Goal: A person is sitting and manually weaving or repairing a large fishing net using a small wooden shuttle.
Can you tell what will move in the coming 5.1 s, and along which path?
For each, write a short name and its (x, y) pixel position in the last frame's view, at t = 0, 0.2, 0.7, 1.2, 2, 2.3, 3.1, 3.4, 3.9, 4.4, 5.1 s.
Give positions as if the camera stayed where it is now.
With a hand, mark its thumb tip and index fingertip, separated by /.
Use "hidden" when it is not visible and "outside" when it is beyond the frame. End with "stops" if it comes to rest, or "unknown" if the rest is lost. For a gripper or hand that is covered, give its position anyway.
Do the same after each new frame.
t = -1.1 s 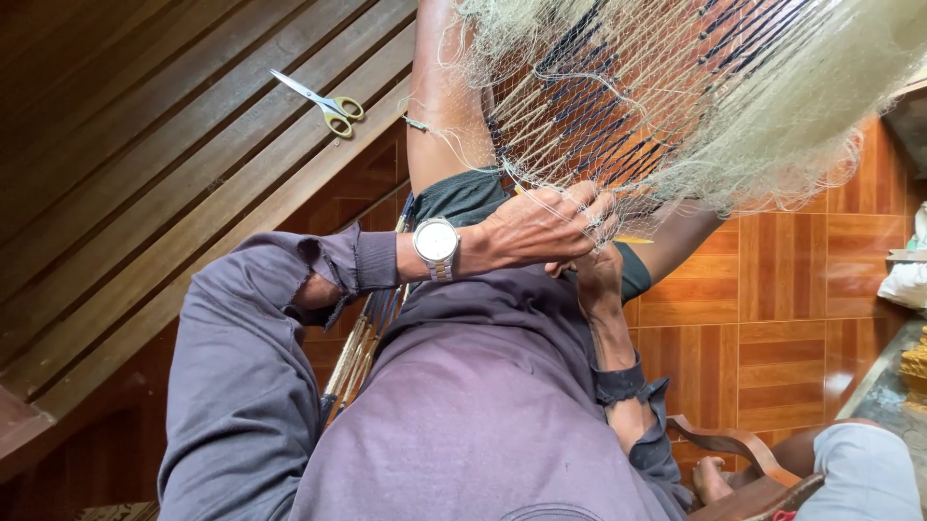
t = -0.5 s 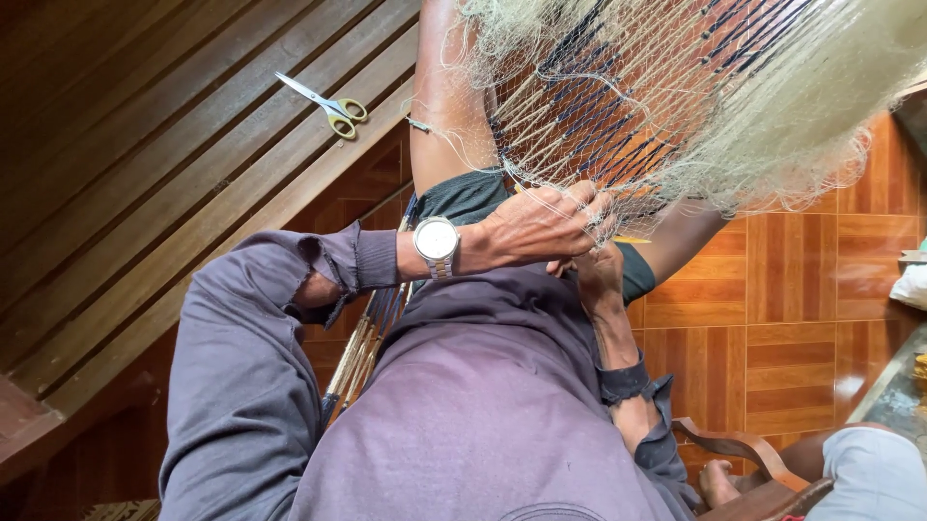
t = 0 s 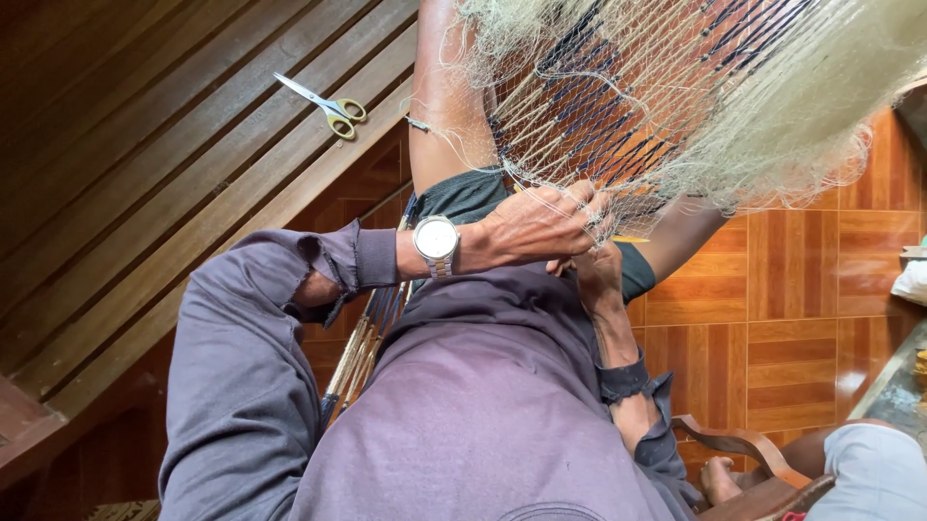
pale nylon fishing net: (698, 94) (699, 93) (702, 92) (703, 93) (704, 91) (705, 92) (705, 93) (694, 100) (692, 123) (718, 121) (692, 157)
small wooden shuttle: (543, 204) (544, 204) (543, 203) (544, 201) (543, 202) (542, 202) (542, 201) (581, 215) (518, 188) (515, 237) (485, 151)
left hand: (587, 222)/(594, 224) (585, 217)/(587, 223) (584, 216)/(586, 220) (578, 213)/(585, 220) (584, 216)/(582, 223) (583, 215)/(580, 222) (577, 215)/(588, 220) (586, 232)/(594, 232) (544, 205)/(554, 225) (535, 251)/(536, 251) (479, 152)/(499, 135)
right hand: (554, 249)/(551, 266) (556, 246)/(551, 265) (560, 242)/(561, 261) (559, 246)/(555, 263) (558, 243)/(551, 263) (559, 244)/(552, 264) (554, 247)/(548, 266) (651, 240)/(607, 191) (647, 249)/(626, 233) (746, 287)/(730, 261) (804, 332)/(800, 304)

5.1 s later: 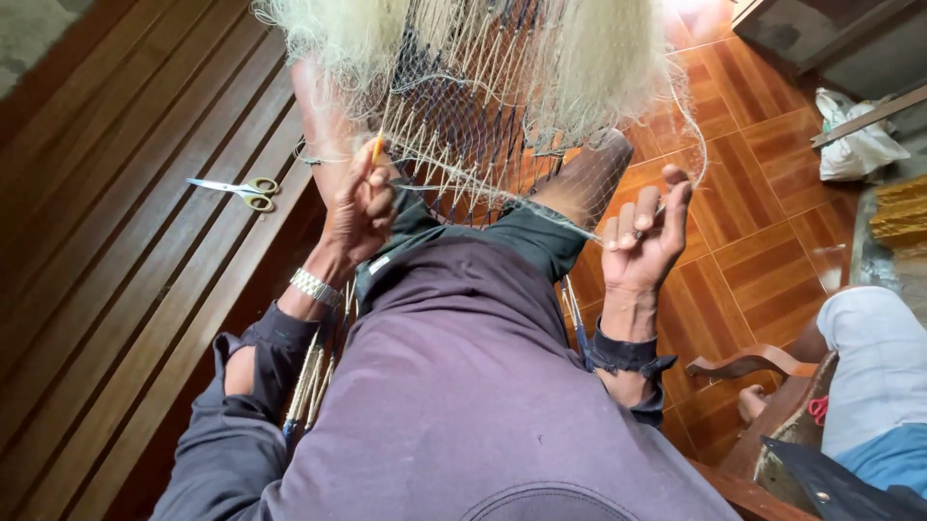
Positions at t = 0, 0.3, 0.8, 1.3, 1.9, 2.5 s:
pale nylon fishing net: (529, 90) (526, 69) (528, 77) (536, 71) (545, 23) outside
small wooden shuttle: (375, 155) (388, 191) (396, 211) (380, 208) (470, 178) (453, 169)
left hand: (368, 156)/(384, 140) (386, 181)/(397, 172) (395, 206)/(409, 206) (368, 197)/(388, 203) (469, 171)/(483, 171) (451, 169)/(463, 180)
right hand: (687, 191)/(671, 170) (728, 192)/(716, 166) (733, 188)/(722, 169) (746, 152)/(745, 131) (689, 44)/(704, 28) (586, 61)/(639, 11)

